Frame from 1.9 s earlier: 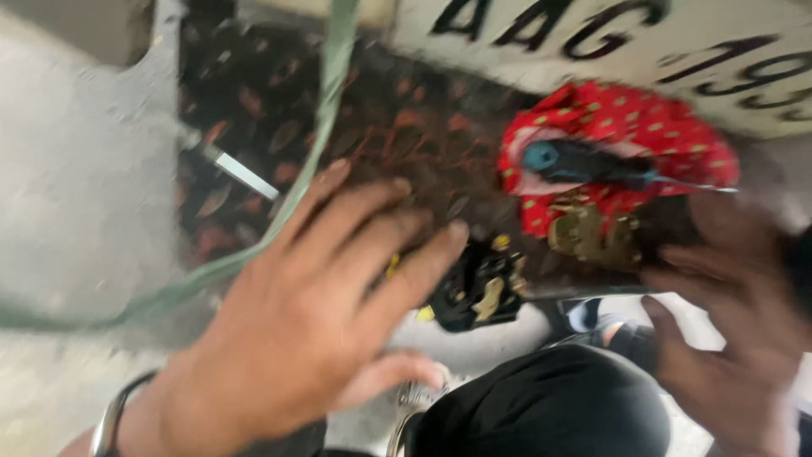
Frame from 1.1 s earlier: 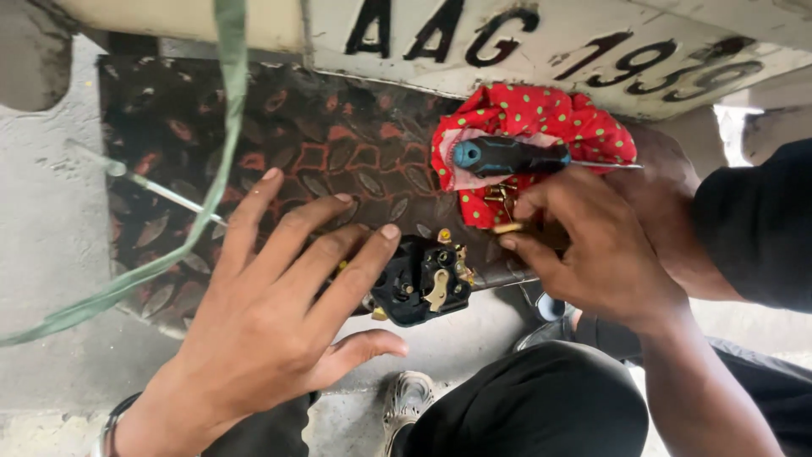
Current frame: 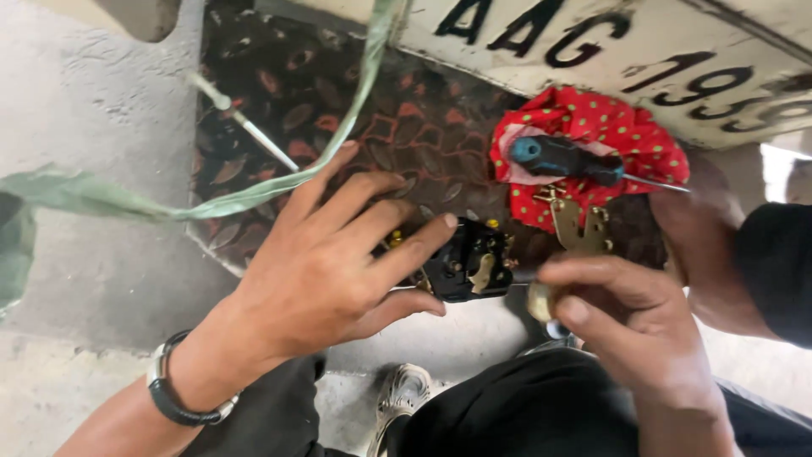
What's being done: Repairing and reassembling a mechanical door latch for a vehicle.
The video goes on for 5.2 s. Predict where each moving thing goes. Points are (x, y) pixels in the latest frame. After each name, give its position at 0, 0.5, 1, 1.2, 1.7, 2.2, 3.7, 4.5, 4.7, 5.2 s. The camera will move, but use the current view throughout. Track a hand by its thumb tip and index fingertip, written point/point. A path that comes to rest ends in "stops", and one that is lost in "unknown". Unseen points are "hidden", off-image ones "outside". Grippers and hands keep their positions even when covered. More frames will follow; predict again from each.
black door latch assembly with rod: (462, 260) (445, 270) (437, 263) (439, 265) (441, 258) (441, 257) (444, 253) (441, 254) stops
small brass latch claw: (540, 301) (457, 277) (432, 264) (438, 261) (434, 246) (442, 242) (455, 247) stops
left hand: (433, 316)/(443, 224) (431, 322)/(450, 229) (433, 330)/(429, 214) (437, 312)/(427, 222) (448, 303)/(424, 223) (461, 304)/(424, 223) (443, 299)/(427, 210) stops
right hand: (575, 309)/(551, 267) (494, 279)/(479, 246) (486, 288)/(447, 245) (516, 273)/(459, 245) (494, 251)/(460, 242) (497, 245)/(469, 240) (499, 248)/(495, 248) (487, 281)/(466, 236) (493, 272)/(466, 234) (482, 282)/(474, 241)

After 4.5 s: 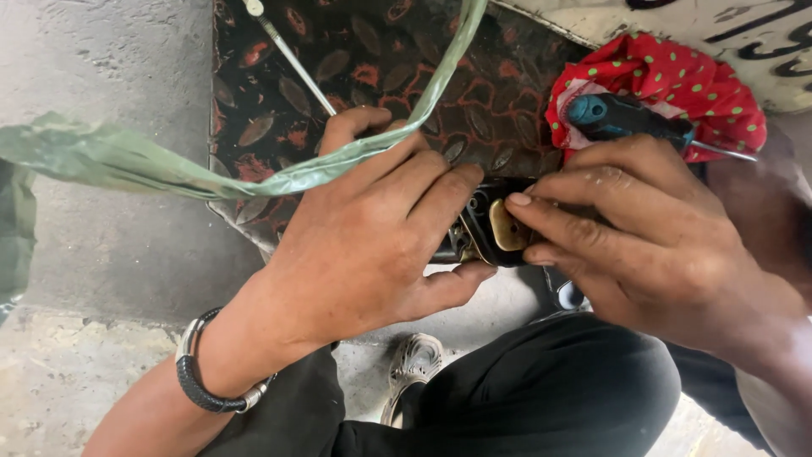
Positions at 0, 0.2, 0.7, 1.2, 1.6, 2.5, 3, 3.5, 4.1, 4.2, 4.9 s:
black door latch assembly with rod: (485, 225) (485, 227) (483, 228) (484, 229) (483, 229) (481, 235) (485, 231) (485, 231) (484, 234) (484, 235) (478, 244)
small brass latch claw: (507, 225) (507, 216) (507, 222) (504, 223) (504, 226) (495, 233) (502, 237) (504, 227) (502, 230) (501, 230) (492, 249)
left hand: (479, 278)/(472, 173) (479, 281)/(472, 175) (481, 279)/(471, 177) (478, 279)/(473, 177) (482, 283)/(478, 182) (465, 282)/(476, 192) (469, 279)/(484, 184) (474, 275)/(485, 187) (467, 284)/(482, 191) (467, 281)/(481, 189) (467, 288)/(478, 196)
right hand: (532, 255)/(514, 203) (536, 245)/(513, 202) (525, 255)/(521, 209) (528, 249)/(505, 212) (541, 246)/(501, 226) (524, 247)/(497, 236) (540, 264)/(501, 224) (537, 262)/(521, 242) (518, 272)/(508, 243) (517, 270)/(508, 244) (511, 269)/(500, 229)

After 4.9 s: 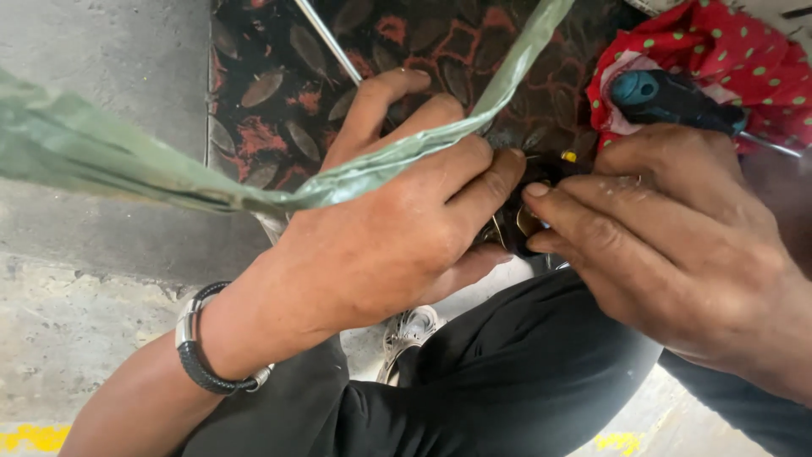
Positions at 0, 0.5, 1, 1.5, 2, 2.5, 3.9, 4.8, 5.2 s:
black door latch assembly with rod: (514, 213) (530, 215) (554, 207) (582, 216) (588, 220) (565, 216) (680, 264) (578, 223) (568, 217)
small brass latch claw: (527, 220) (538, 208) (553, 203) (562, 217) (570, 217) (556, 209) (649, 256) (562, 219) (557, 214)
left hand: (496, 263)/(519, 158) (504, 260)/(544, 167) (519, 277)/(553, 218) (558, 210)/(565, 189) (584, 202)/(581, 182) (559, 163)/(566, 136) (600, 298)/(785, 246) (515, 245)/(624, 162) (505, 239)/(581, 160)
right hand: (547, 242)/(540, 197) (552, 233)/(562, 179) (610, 211)/(608, 179) (745, 332)/(787, 316) (687, 328)/(676, 319) (632, 274)/(667, 244) (647, 292)/(781, 289) (559, 268)/(637, 197) (555, 260)/(632, 198)

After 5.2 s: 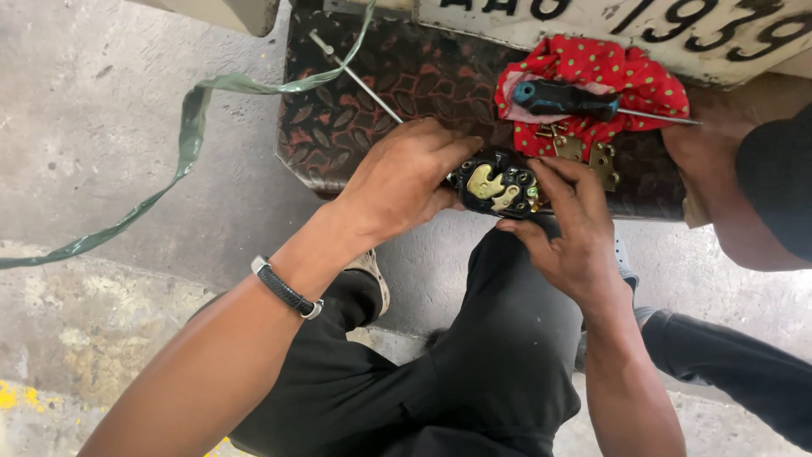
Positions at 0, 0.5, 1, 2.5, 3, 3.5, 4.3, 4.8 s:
slotted brass cover plate: (587, 161) (587, 161) (587, 161) (587, 161) (587, 161) (587, 161) (582, 170) (598, 182)
left hand: (452, 206)/(477, 138) (453, 183)/(471, 138) (452, 179)/(469, 140) (451, 177)/(475, 140) (453, 179)/(472, 144) (453, 179)/(468, 142) (450, 182)/(463, 144) (446, 182)/(458, 142)
right hand: (502, 225)/(535, 163) (474, 218)/(527, 139) (474, 212)/(514, 149) (525, 216)/(541, 195) (522, 220)/(541, 196) (538, 225)/(562, 194) (578, 216)/(604, 134) (599, 219)/(627, 140)

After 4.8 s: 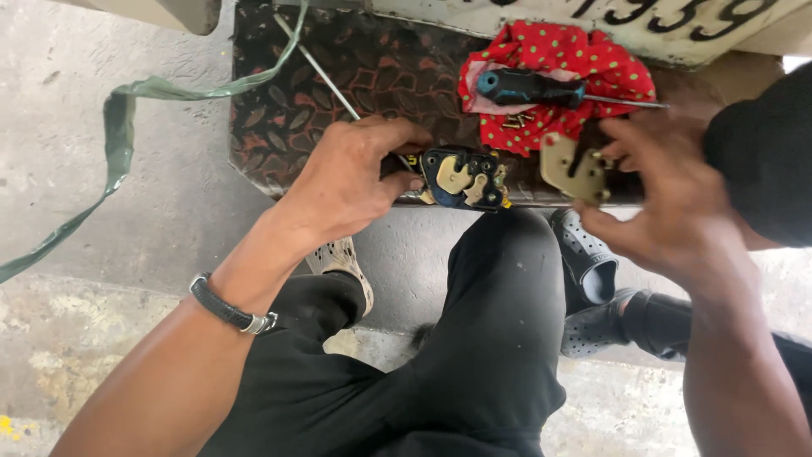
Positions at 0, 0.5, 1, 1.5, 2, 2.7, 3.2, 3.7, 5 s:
black door latch assembly with rod: (459, 179) (439, 180) (448, 181) (447, 178) (456, 173) (449, 168) (458, 177) (455, 185) (456, 184)
slotted brass cover plate: (574, 170) (481, 177) (459, 184) (455, 179) (460, 174) (455, 162) (464, 172) stops
left hand: (414, 181)/(423, 137) (410, 182)/(424, 140) (412, 185)/(415, 138) (416, 193)/(418, 137) (428, 209)/(431, 127) (439, 223)/(461, 123) (444, 208)/(444, 127) (404, 195)/(417, 138) (423, 201)/(429, 145)
right hand: (576, 209)/(601, 125) (500, 205)/(513, 132) (481, 218)/(489, 148) (474, 216)/(484, 149) (481, 220)/(498, 148) (477, 217)/(488, 180) (495, 230)/(491, 189) (500, 220)/(510, 198) (485, 221)/(503, 206)

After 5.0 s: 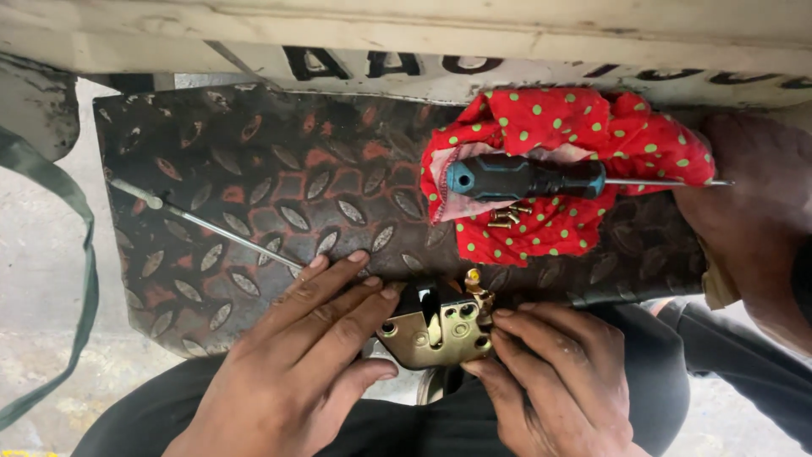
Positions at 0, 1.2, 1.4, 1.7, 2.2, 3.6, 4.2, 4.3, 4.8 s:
black door latch assembly with rod: (431, 324) (433, 330) (427, 331) (421, 329) (418, 325) (415, 327) (411, 328) (410, 329) (404, 326)
slotted brass cover plate: (434, 334) (435, 341) (431, 341) (425, 339) (422, 335) (417, 338) (413, 339) stops
left hand: (388, 366)/(387, 295) (387, 383)/(369, 311) (392, 391)/(366, 311) (399, 395)/(366, 305) (396, 385)/(376, 304) (403, 376)/(379, 298) stops
right hand: (475, 355)/(497, 340) (484, 356)/(501, 336) (480, 358)/(496, 335) (470, 358)/(484, 333) (466, 346)/(483, 327) (512, 252)/(513, 235) (477, 342)/(426, 318) (491, 334)/(426, 309) (467, 335)/(417, 312)

